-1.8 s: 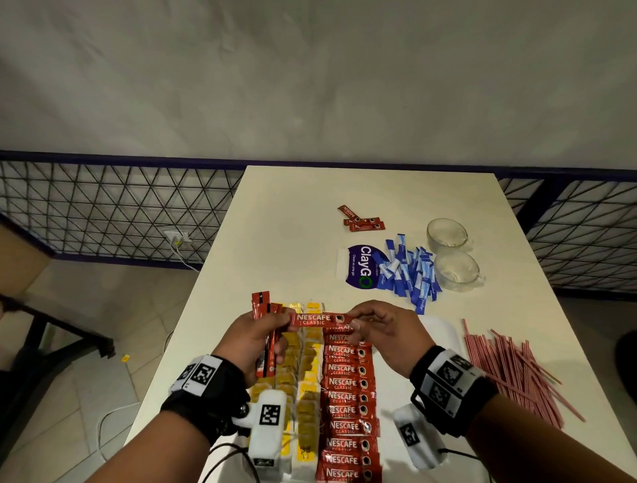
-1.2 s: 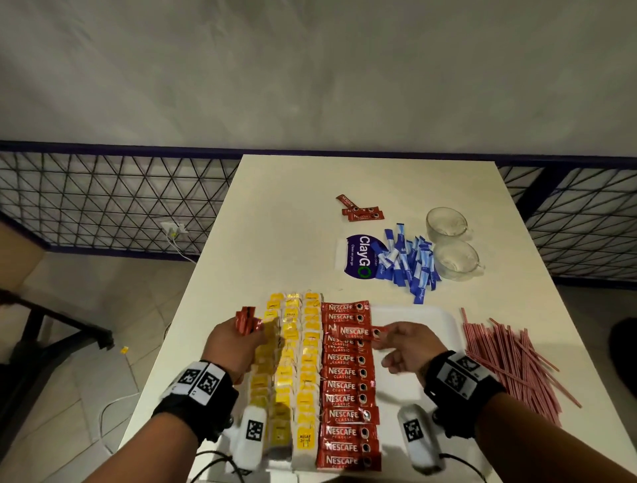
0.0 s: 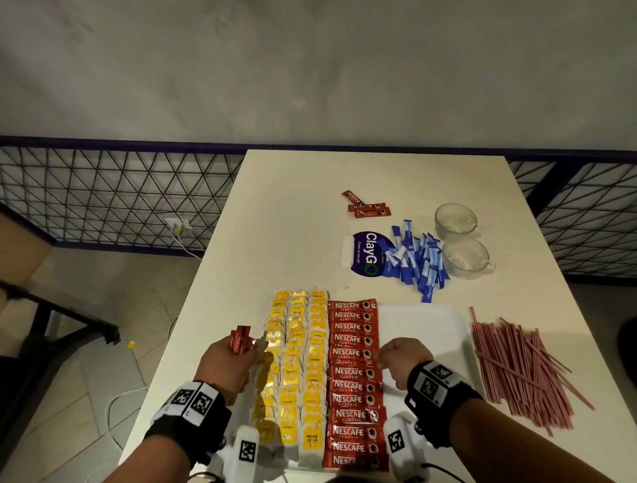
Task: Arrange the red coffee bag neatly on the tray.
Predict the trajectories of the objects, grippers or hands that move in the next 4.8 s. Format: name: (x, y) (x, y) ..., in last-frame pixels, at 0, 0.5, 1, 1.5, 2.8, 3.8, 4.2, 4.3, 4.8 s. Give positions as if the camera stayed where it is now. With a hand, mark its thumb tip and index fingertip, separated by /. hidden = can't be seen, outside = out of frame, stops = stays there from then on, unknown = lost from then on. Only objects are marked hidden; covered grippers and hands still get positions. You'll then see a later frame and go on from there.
red Nescafe sachet: hidden hidden (322, 334) (328, 316) (355, 368) (354, 366) hidden hidden hidden
bunch of red Nescafe sachets: (240, 341) (245, 338) (310, 334) (285, 323) (242, 342) (252, 351) (319, 348) (319, 349) (273, 369)
left hand: (262, 347)/(258, 351) (265, 348)/(260, 357) (338, 355)/(326, 352) (304, 317)/(310, 314) (264, 341)/(258, 360) (273, 352)/(263, 369) (339, 368)/(327, 369) (340, 371)/(329, 369) (297, 321)/(305, 321)
right hand: (376, 359)/(375, 359) (373, 334)/(387, 347) (337, 315)/(337, 323) (359, 304)/(351, 312) (384, 377)/(380, 374) (377, 341)/(393, 355) (325, 338)/(325, 343) (325, 341)/(325, 346) (355, 319)/(354, 316)

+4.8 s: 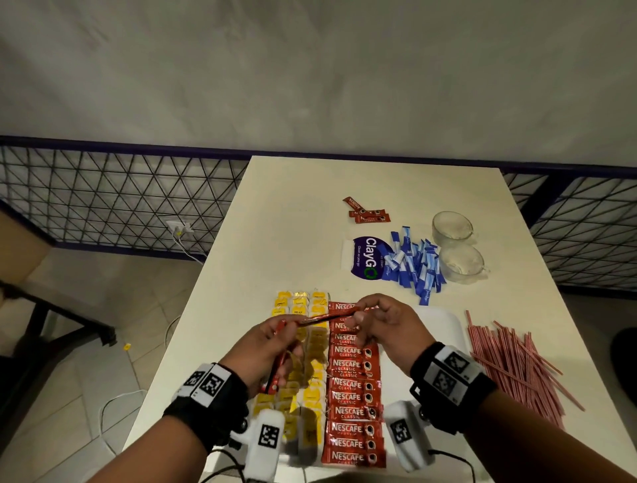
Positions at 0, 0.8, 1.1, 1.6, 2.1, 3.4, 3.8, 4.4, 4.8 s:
red Nescafe sachet: (328, 316) (356, 335) (356, 370) (354, 380) (355, 381) hidden hidden hidden hidden
red Nescafe sachet: hidden hidden hidden hidden hidden hidden (314, 380) (340, 367) (359, 366)
bunch of red Nescafe sachets: (277, 362) (266, 332) (244, 357) (247, 358) (248, 357) (294, 379) (280, 376) (294, 361) (282, 352)
left hand: (301, 316)/(308, 318) (287, 329)/(286, 328) (263, 351)/(261, 361) (262, 358)/(264, 359) (262, 359)/(265, 358) (319, 401)/(300, 391) (305, 389)/(292, 390) (310, 355)/(312, 359) (299, 355)/(296, 356)
right hand: (356, 317)/(355, 313) (382, 337)/(379, 341) (385, 368)/(381, 375) (378, 377)/(381, 386) (381, 386)/(384, 391) (291, 376)/(298, 371) (337, 357)/(337, 362) (373, 372)/(371, 369) (388, 371)/(388, 372)

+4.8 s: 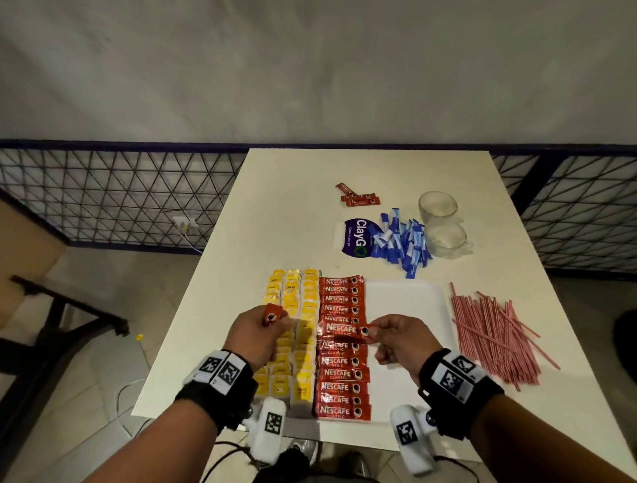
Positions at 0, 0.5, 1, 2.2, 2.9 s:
red Nescafe sachet: (344, 329) (343, 360) stops
bunch of red Nescafe sachets: (273, 316) (242, 337) (240, 341) hidden hidden
red Nescafe sachet: hidden hidden hidden (331, 333) (343, 371)
left hand: (288, 318)/(286, 320) (261, 337)/(255, 347) (255, 342)/(255, 347) (310, 334)/(310, 337) (246, 367)/(247, 365)
right hand: (370, 332)/(369, 332) (367, 363)/(368, 364) (364, 360)/(369, 367) (348, 325)/(349, 330) (368, 371)/(369, 377)

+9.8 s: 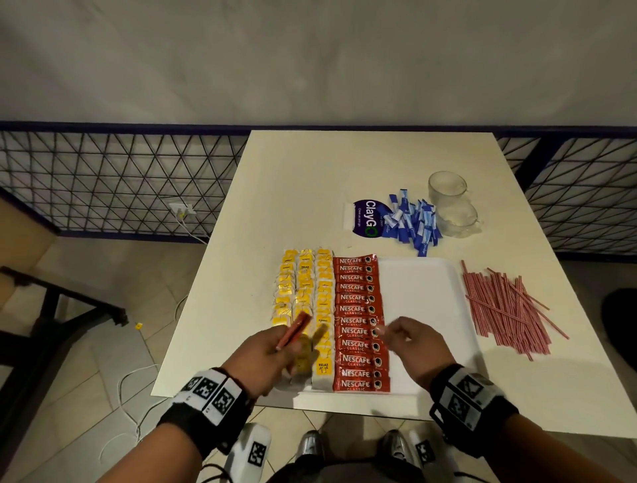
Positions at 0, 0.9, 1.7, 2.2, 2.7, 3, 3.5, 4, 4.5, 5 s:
small bunch of red Nescafe sachets: (293, 332) (303, 388) hidden hidden hidden hidden hidden hidden hidden hidden
red Nescafe sachet: hidden (355, 332) (361, 373) (361, 373) hidden hidden hidden hidden hidden hidden
red Nescafe sachet: hidden hidden hidden hidden hidden (365, 323) (366, 329) (366, 349) (366, 382) (361, 384)
left hand: (300, 342)/(298, 352) (337, 334)/(339, 319) (308, 344)/(309, 345) (306, 344)/(305, 347) (349, 296)/(345, 276) (369, 328)/(365, 324) (348, 337)/(351, 329) (336, 347)/(339, 331) (272, 348)/(268, 342) (269, 353)/(265, 344)
right hand: (376, 325)/(384, 339) (387, 328)/(384, 330) (393, 377)/(391, 378) (386, 370)/(391, 379) (348, 349)/(346, 341) (377, 321)/(375, 323) (387, 320)/(386, 330) (393, 339)/(392, 345) (393, 380)/(393, 385) (387, 381)/(389, 386)

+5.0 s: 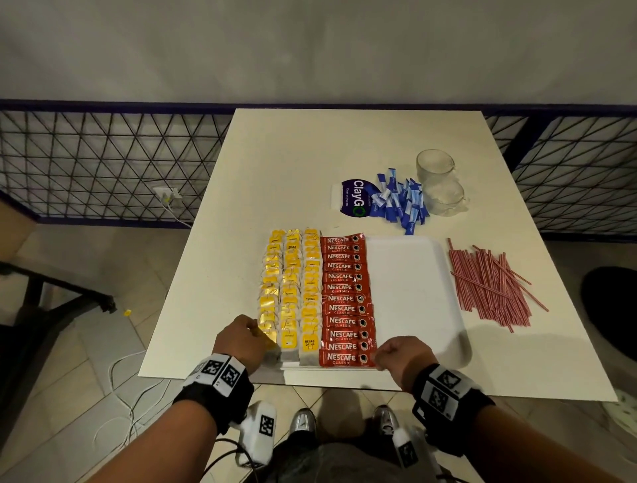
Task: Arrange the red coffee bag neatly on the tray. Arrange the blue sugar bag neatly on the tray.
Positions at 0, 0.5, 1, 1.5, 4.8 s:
left hand: (257, 331)/(253, 323) (259, 332)/(254, 324) (254, 299)/(246, 300) unknown
right hand: (373, 355)/(375, 360) (368, 349)/(380, 356) (384, 342)/(398, 351) unknown

